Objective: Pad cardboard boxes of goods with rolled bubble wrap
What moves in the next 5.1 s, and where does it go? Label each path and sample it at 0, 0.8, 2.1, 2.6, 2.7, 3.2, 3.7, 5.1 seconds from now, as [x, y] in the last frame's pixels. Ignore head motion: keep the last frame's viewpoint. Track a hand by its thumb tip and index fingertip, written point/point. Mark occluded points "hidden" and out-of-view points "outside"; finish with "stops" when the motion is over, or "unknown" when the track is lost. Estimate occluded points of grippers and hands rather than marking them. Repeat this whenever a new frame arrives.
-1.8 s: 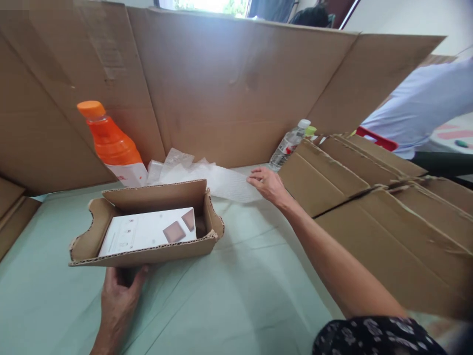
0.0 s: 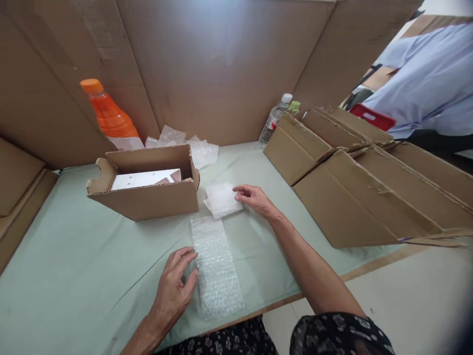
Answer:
long bubble wrap strip: [216, 266] [216, 266] [254, 269] [254, 247] [251, 238] [244, 225] [240, 226] [227, 227]
folded bubble wrap strip: [222, 199] [241, 221] [245, 234] [248, 232] [248, 228] [245, 226] [241, 227] [228, 228]
left hand: [191, 266]/[197, 254] [197, 251]/[198, 239] [231, 255]/[249, 246] [228, 265]/[248, 237] [237, 261]/[242, 226] [238, 240]/[231, 216] [230, 268]/[242, 240] [229, 269]/[233, 243]
right hand: [236, 196]/[234, 189] [270, 246]/[260, 230] [269, 267]/[264, 248] [285, 261]/[266, 257] [283, 241]/[259, 238] [268, 251]/[258, 233] [257, 245]/[243, 241] [245, 248]/[232, 242]

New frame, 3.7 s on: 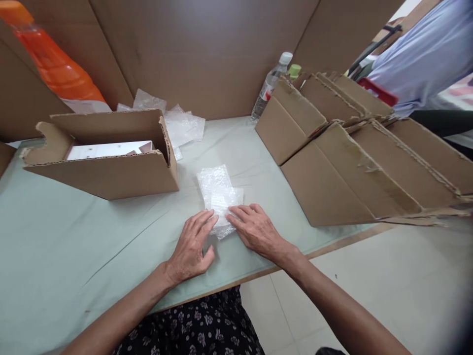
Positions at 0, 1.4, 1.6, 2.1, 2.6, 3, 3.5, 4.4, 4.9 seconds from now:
cardboard box with white carton: [109, 158] [109, 158] [109, 158] [109, 158] [109, 158] [109, 158] [109, 158] [99, 149] [89, 147]
long bubble wrap strip: [221, 204] [208, 205] [204, 214] [203, 205] [194, 239] [194, 240] [162, 208] [163, 137] [162, 144]
folded bubble wrap strip: [221, 204] [208, 205] [204, 214] [203, 205] [194, 239] [194, 240] [163, 208] [163, 137] [162, 144]
left hand: [209, 244]/[220, 217] [207, 246]/[211, 221] [198, 235]/[201, 216] [192, 223]/[187, 205] [194, 246]/[198, 229] [190, 260]/[185, 219] [134, 240]/[122, 188] [106, 153]/[115, 160] [106, 152]/[115, 157]
right hand: [237, 223]/[224, 219] [225, 226]/[212, 219] [219, 230]/[211, 218] [215, 222]/[204, 214] [201, 246]/[197, 237] [191, 240]/[196, 231] [160, 205]/[166, 194] [154, 137]/[168, 135] [161, 148]/[165, 150]

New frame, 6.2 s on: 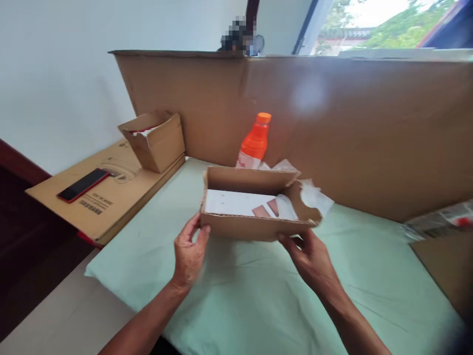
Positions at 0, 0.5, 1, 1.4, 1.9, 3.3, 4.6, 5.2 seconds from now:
cardboard box with white carton: [255, 207] [82, 185] [93, 167] [155, 192] stops
cardboard box with purple tissue packs: hidden hidden hidden hidden outside [283, 246] hidden [274, 240]
clear bubble wrap sheet: hidden hidden hidden hidden hidden hidden [314, 203] [326, 211]
right hand: [280, 232]/[283, 231] [138, 179]/[141, 164] [145, 182]/[150, 171] [177, 211]/[173, 205] outside [345, 291]/[321, 282] outside/[394, 344] [354, 227]/[346, 225]

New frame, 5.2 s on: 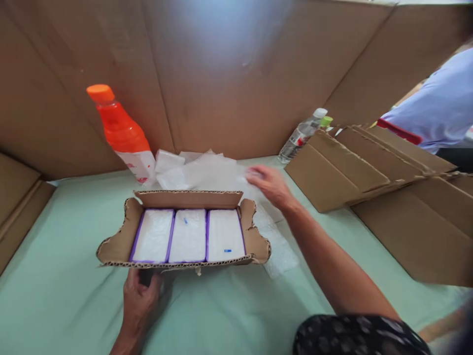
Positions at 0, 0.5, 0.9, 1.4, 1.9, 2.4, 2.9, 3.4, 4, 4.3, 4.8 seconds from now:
cardboard box with purple tissue packs: [186, 235] [178, 236] [181, 213] [187, 213] stops
clear bubble wrap sheet: [222, 176] [286, 226] [286, 226] [293, 214] [209, 309] [192, 313] [198, 308] [193, 297] [195, 288] [201, 302] [186, 192]
left hand: [160, 267]/[151, 267] [159, 269]/[149, 260] [165, 249]/[154, 237] [179, 317]/[177, 282] [186, 326]/[168, 281] [167, 331]/[168, 301] [153, 309]/[158, 289] [133, 347]/[154, 320] [149, 313]/[150, 288] [171, 313]/[185, 287] [132, 202]/[149, 197]
right hand: [244, 178]/[241, 178] [243, 275]/[239, 244] [249, 240]/[244, 221] [293, 250]/[282, 242] [222, 345]/[192, 318] [187, 322]/[174, 299] [235, 284]/[229, 271] [240, 310]/[230, 298] [248, 277]/[241, 263] [225, 294]/[214, 283] [219, 191]/[215, 198]

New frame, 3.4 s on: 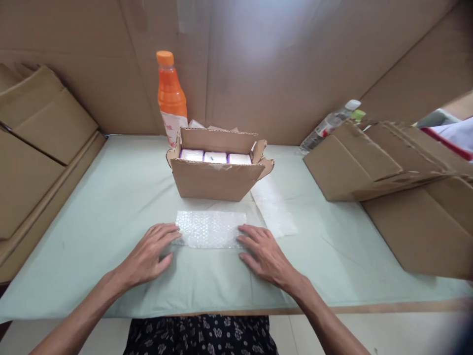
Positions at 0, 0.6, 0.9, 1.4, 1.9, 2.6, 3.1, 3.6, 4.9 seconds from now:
cardboard box with purple tissue packs: [217, 167] [217, 167] [217, 167] [217, 167] [217, 167] [217, 167] [234, 167] [104, 147] [81, 128]
clear bubble wrap sheet: [211, 229] [212, 227] [215, 237] [222, 146] [222, 153] [220, 156] [230, 159] [97, 140] [73, 123]
left hand: [167, 246]/[182, 234] [177, 232]/[178, 218] [193, 235]/[204, 222] [184, 142]/[193, 145] [192, 142]/[193, 141] [170, 178]/[163, 162] [196, 193]/[189, 177] [121, 185]/[95, 174] [128, 175]/[114, 167]
right hand: [245, 246]/[238, 238] [255, 229]/[250, 220] [234, 236]/[226, 228] [250, 146]/[244, 154] [251, 146]/[249, 153] [275, 174]/[273, 168] [259, 184]/[264, 182] [134, 164]/[136, 148] [163, 243]/[158, 227]

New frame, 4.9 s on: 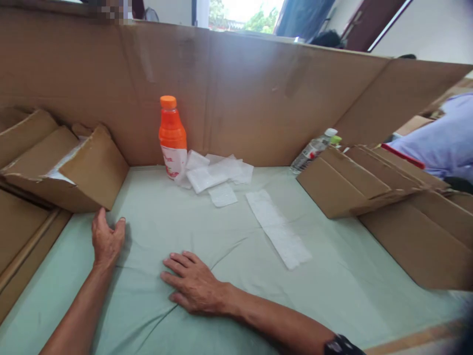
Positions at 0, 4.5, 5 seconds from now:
cardboard box with red snack bags: [341, 183] hidden [185, 265]
white bubble wrap piece: hidden [242, 156] [281, 204]
right hand: [169, 299]/[162, 277] [258, 156]/[257, 145] [332, 221]/[331, 219]

